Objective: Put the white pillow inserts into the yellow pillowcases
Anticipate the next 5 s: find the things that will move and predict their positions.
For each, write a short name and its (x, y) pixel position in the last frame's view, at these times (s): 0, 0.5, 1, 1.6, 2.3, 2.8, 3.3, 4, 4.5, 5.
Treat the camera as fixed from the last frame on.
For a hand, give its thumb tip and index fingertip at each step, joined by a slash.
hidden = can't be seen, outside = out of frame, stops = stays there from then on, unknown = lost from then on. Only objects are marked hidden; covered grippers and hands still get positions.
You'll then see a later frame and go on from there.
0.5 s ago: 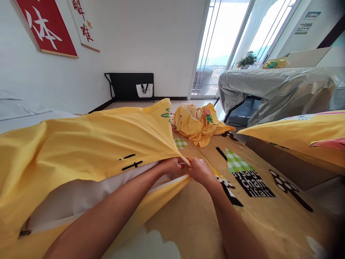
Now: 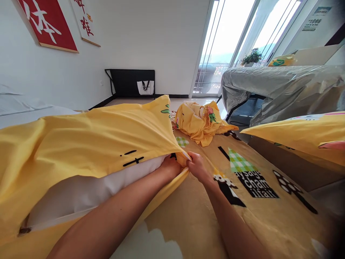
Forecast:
left hand: (184, 168)/(182, 165) (181, 163)/(181, 163) (180, 163)/(182, 164) (180, 158)/(181, 160) (182, 162)/(186, 164) (181, 157)/(184, 158) unknown
right hand: (188, 162)/(188, 163) (181, 161)/(179, 157) (188, 162)/(184, 162) (187, 162)/(182, 159) (185, 159)/(182, 159) (182, 156)/(182, 158) (181, 156)/(180, 158) (187, 160)/(184, 161) stops

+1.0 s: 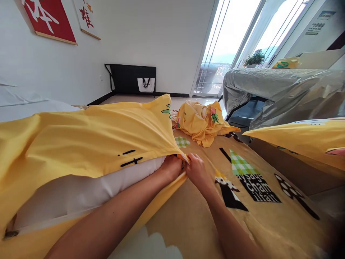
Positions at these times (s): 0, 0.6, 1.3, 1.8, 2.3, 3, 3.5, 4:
right hand: (190, 163)/(186, 163) (189, 164)/(184, 161) (187, 161)/(184, 160) (185, 158)/(184, 160) (184, 157)/(182, 159) (190, 162)/(186, 163) stops

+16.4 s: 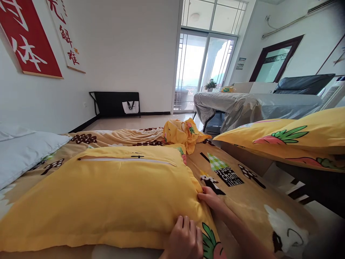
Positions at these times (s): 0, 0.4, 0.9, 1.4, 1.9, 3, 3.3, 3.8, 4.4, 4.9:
yellow zippered pillowcase: (113, 197) (113, 197) (111, 195) (110, 198) (110, 197) (109, 195) (111, 194) (112, 195) (104, 201) (111, 201)
white pillow insert: (128, 160) (128, 160) (127, 159) (127, 162) (126, 161) (126, 161) (126, 161) (126, 162) (122, 169) (121, 169)
left hand: (200, 231)/(197, 233) (205, 237)/(202, 233) (169, 222)/(171, 212) (164, 228)/(169, 235) (168, 229)/(171, 225) (133, 236)/(139, 223) (132, 231)/(139, 219) (128, 229)/(137, 222) (121, 243)/(127, 242) (123, 242)/(127, 247)
right hand: (197, 196)/(195, 193) (187, 192)/(186, 189) (187, 193)/(184, 187) (192, 191)/(187, 188) (192, 190)/(191, 189) (171, 193)/(165, 177) (173, 235)/(164, 224) (179, 225)/(177, 234) (167, 221)/(157, 204) (162, 172)/(157, 165)

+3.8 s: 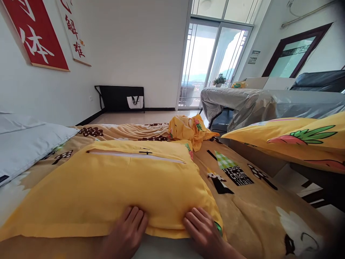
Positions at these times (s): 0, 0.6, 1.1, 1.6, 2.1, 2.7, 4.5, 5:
yellow zippered pillowcase: (121, 187) (114, 193) (121, 194) (122, 189) (128, 189) (66, 50) (110, 180) (122, 174)
white pillow insert: (135, 155) (131, 163) (130, 162) (129, 156) (112, 176) (146, 94) (139, 229) (110, 165)
left hand: (138, 221)/(146, 215) (130, 234)/(137, 233) (132, 233)/(136, 238) (155, 228)/(160, 215) (130, 210)/(134, 199) unknown
right hand: (189, 221)/(187, 230) (179, 216)/(168, 199) (171, 167)/(167, 160) (165, 160)/(166, 163) (168, 189)/(163, 196) (151, 209)/(148, 224) (214, 110)/(212, 120) (175, 146)/(174, 146)

